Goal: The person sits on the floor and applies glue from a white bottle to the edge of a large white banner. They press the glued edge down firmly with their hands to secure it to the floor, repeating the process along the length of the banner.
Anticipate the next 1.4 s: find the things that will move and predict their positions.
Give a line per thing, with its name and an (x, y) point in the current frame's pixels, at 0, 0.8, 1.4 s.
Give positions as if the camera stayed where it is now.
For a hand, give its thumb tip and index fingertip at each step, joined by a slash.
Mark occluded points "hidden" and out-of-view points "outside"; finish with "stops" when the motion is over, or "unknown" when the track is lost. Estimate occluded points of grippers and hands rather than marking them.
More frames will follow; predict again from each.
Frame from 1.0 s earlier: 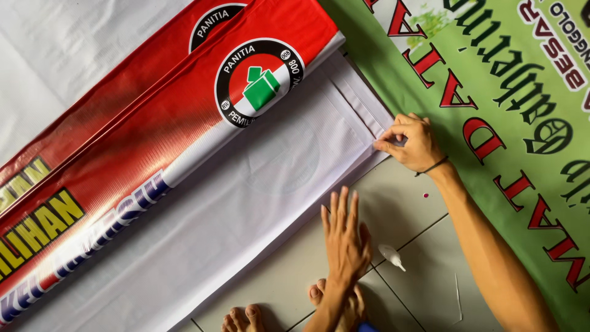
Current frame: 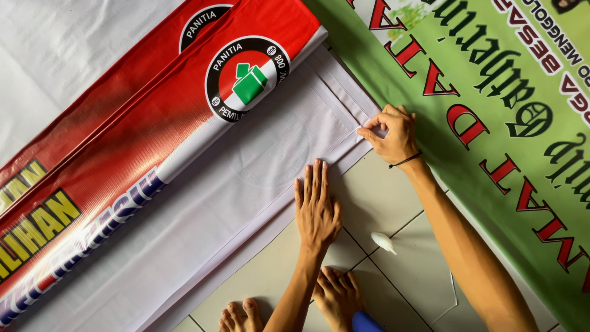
left hand: (336, 206)/(326, 170) (362, 179)/(353, 145) (258, 233)/(250, 209)

